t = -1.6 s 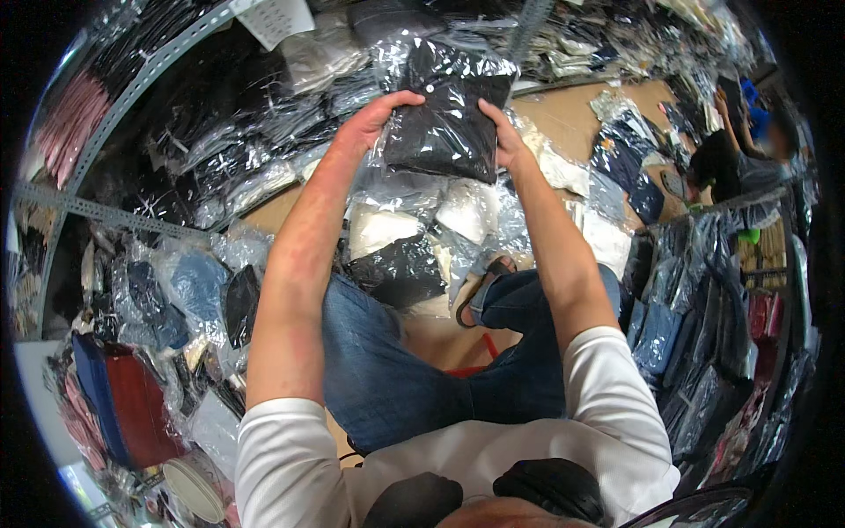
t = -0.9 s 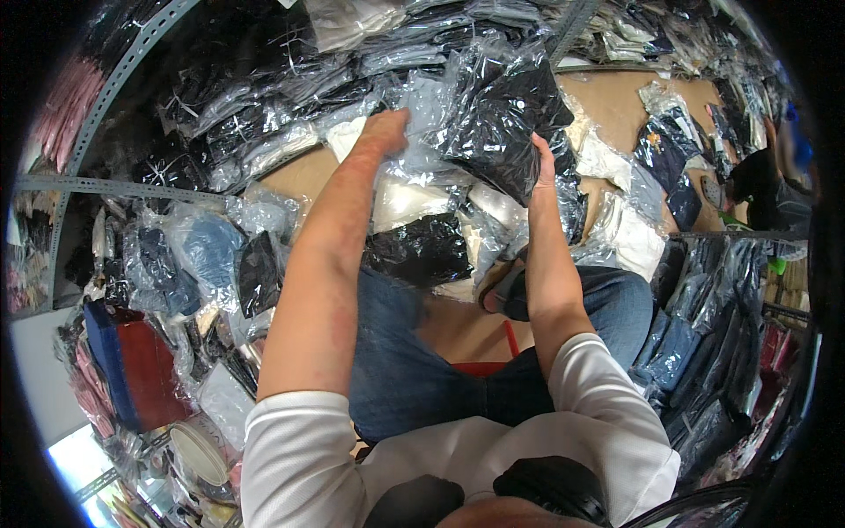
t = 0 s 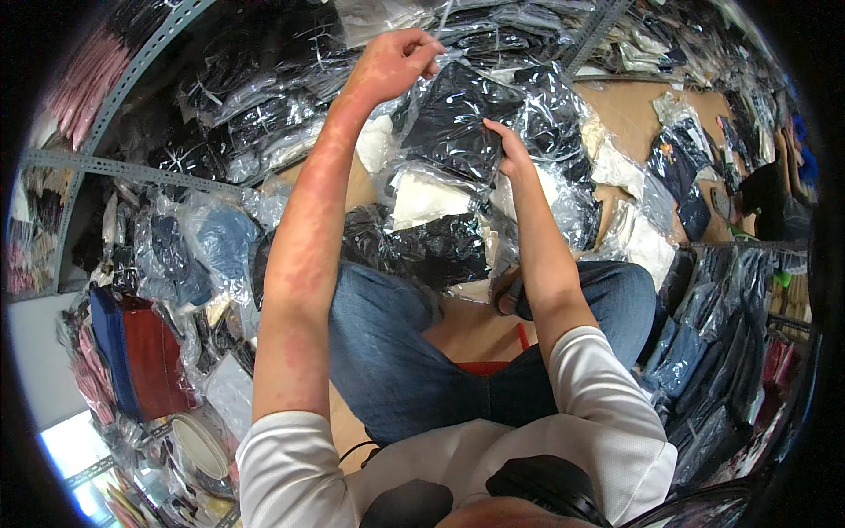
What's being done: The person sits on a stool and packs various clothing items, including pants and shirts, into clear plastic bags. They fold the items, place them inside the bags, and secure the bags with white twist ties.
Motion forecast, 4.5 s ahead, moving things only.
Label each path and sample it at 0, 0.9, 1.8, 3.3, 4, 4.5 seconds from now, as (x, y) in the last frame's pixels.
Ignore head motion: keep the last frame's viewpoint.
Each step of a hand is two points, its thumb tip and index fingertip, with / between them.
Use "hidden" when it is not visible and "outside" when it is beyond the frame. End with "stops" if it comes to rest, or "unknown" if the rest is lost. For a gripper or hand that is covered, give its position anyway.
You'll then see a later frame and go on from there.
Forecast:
black garment in clear bag: (453, 121) (477, 137) stops
white plastic string: (446, 55) (536, 100) (477, 102) (491, 76) (438, 70) (477, 96)
left hand: (436, 50)/(437, 57) (530, 117)/(523, 116) (474, 115)/(468, 108) (482, 119)/(479, 123) (467, 102)/(466, 102) (479, 102)/(475, 115)
right hand: (483, 122)/(480, 123) (467, 127)/(478, 111) (481, 98)/(477, 109) (481, 70)/(485, 86) (426, 66)/(430, 75) (481, 105)/(490, 79)

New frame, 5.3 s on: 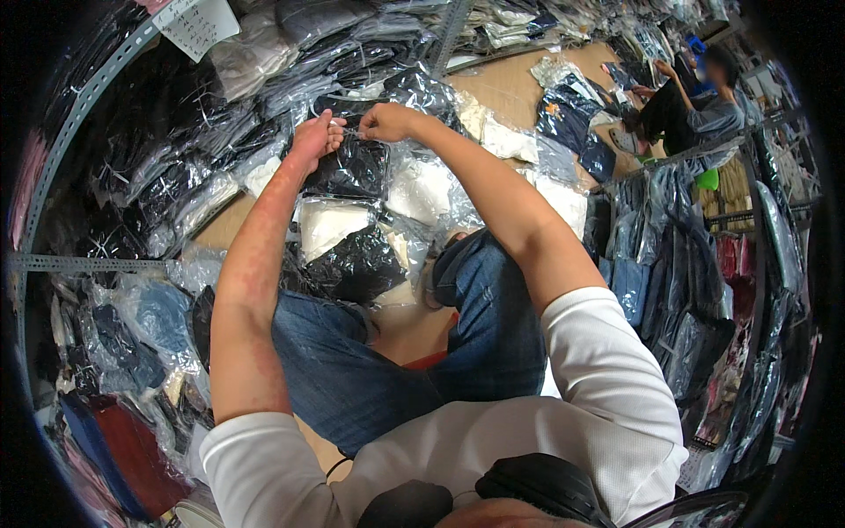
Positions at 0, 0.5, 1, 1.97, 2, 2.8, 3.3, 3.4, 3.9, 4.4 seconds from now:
bundle of bagged clothes: hidden hidden hidden hidden hidden hidden (345, 157) (346, 155) (340, 157) (317, 89)
white plastic string: (351, 128) (348, 139) (346, 139) (345, 147) (345, 147) (334, 155) (331, 149) (331, 151) (310, 163) (313, 115)
left hand: (328, 111)/(343, 123) (303, 121)/(318, 126) (286, 125)/(300, 128) (303, 110)/(313, 117) (310, 105)/(320, 111) (340, 114)/(336, 116) (344, 100)/(336, 105) (346, 102)/(339, 108) (324, 112)/(317, 119) (247, 79)/(259, 84)
right hand: (362, 139)/(364, 136) (376, 141)/(374, 140) (390, 141)/(387, 138) (396, 164)/(395, 162) (396, 170)/(395, 168) (332, 217)/(324, 218) (334, 207)/(337, 210) (335, 207)/(339, 209) (341, 223)/(343, 221) (362, 151)/(363, 127)

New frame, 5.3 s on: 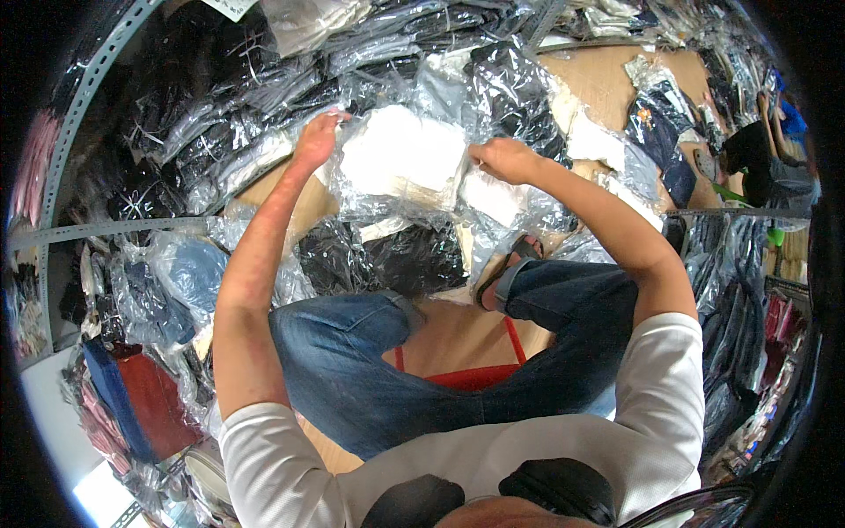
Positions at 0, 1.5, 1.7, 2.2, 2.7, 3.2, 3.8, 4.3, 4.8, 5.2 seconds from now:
bundle of bagged clothes: (401, 158) (398, 271) stops
white plastic string: (403, 139) (401, 187) (398, 192) (406, 190) (418, 179) (420, 183) (420, 190) (432, 184) (432, 187) (437, 195)
left hand: (335, 110)/(347, 116) (395, 192)/(381, 204) (384, 166)/(381, 179) (389, 175)/(397, 187) (416, 179)/(409, 183) (416, 192)/(410, 183) (405, 183)/(403, 181) (430, 192)/(411, 187) (429, 192)/(421, 188) (421, 201)/(414, 203)
right hand: (490, 164)/(479, 158) (414, 198)/(414, 193) (420, 202)/(417, 197) (419, 198)/(418, 196) (430, 204)/(425, 196) (433, 193)/(426, 185) (431, 194)/(432, 191) (433, 184)/(432, 184) (436, 188)/(433, 188) (450, 186)/(451, 182)

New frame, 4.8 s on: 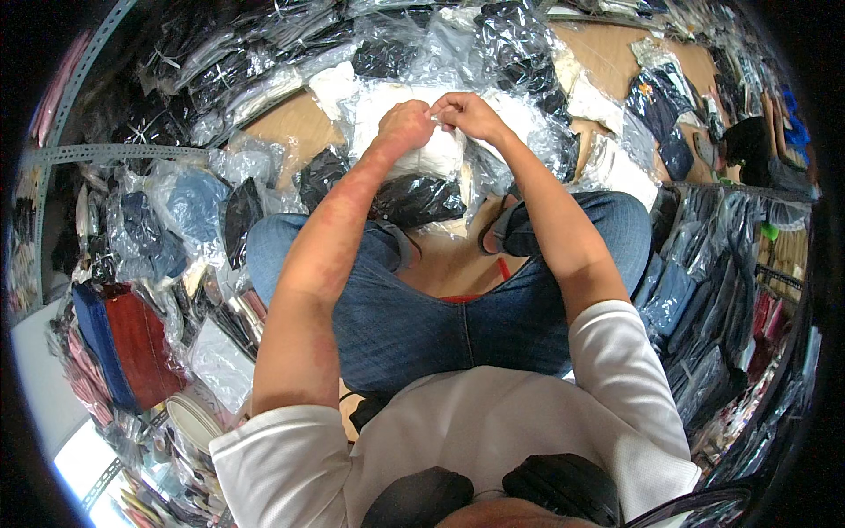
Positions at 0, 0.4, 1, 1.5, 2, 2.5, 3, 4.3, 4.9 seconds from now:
white plastic string: (434, 117) (438, 126) (428, 116) (434, 126) (436, 104) (435, 89) (457, 97) (464, 135) (450, 118)
left hand: (432, 122)/(424, 119) (424, 130)/(416, 132) (419, 107)/(418, 113) (411, 110)/(403, 121) (427, 91)/(426, 102) (422, 76)/(427, 81) (438, 110)/(435, 108) (443, 114)/(441, 114) (437, 110)/(437, 113)
right hand: (438, 117)/(435, 118) (452, 119)/(453, 116) (434, 121)/(438, 116) (444, 128)/(459, 122) (442, 110)/(442, 106) (441, 91)/(445, 90) (503, 70)/(513, 62) (494, 148)/(497, 151) (466, 136)/(469, 133)

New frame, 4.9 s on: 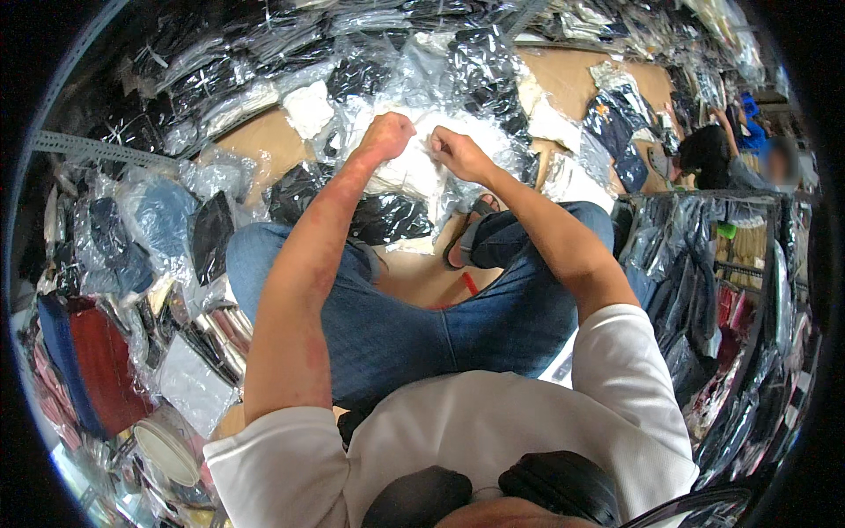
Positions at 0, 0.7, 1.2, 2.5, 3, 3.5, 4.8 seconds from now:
white plastic string: (422, 136) (407, 152) (420, 138) (422, 150) (427, 144) (430, 137) (422, 132)
left hand: (411, 128)/(410, 131) (398, 141)/(393, 147) (413, 135)/(412, 142) (415, 149)/(410, 139) (434, 155)/(418, 147) (428, 139)/(420, 146) (413, 125)/(412, 130)
right hand: (437, 153)/(441, 150) (414, 156)/(414, 156) (431, 143)/(428, 142) (426, 148)/(427, 153) (433, 142)/(430, 146) (437, 137)/(431, 135) (433, 124)/(430, 133)

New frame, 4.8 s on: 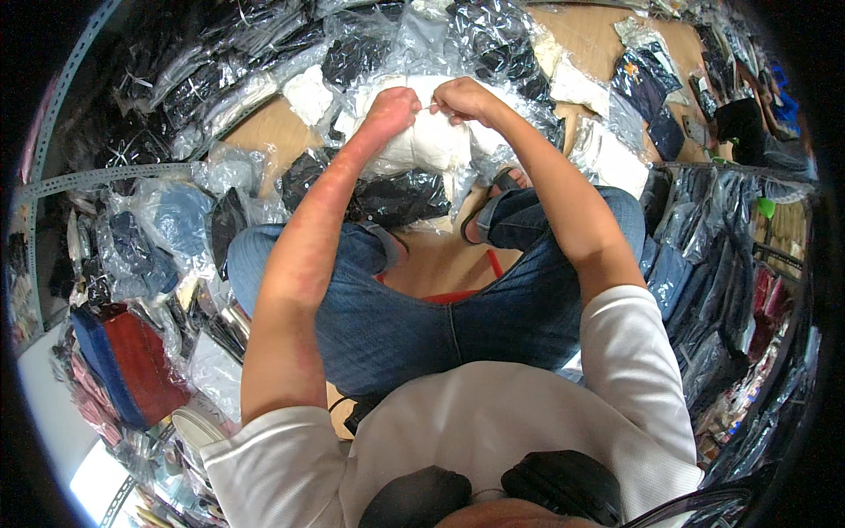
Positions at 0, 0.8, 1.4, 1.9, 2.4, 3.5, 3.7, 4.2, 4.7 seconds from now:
left hand: (414, 101)/(414, 107) (419, 99)/(418, 108) (421, 99)/(418, 110) (425, 109)/(424, 110) (432, 113)/(426, 109) (430, 115)/(421, 115) (431, 112)/(423, 112) (432, 111)/(424, 113) (424, 111)/(424, 112)
right hand: (436, 99)/(434, 109) (443, 109)/(438, 103) (428, 109)/(428, 104) (431, 101)/(431, 99) (430, 105)/(429, 104) (449, 117)/(449, 114) (445, 108)/(442, 105) (435, 108)/(433, 105) (435, 117)/(429, 109)

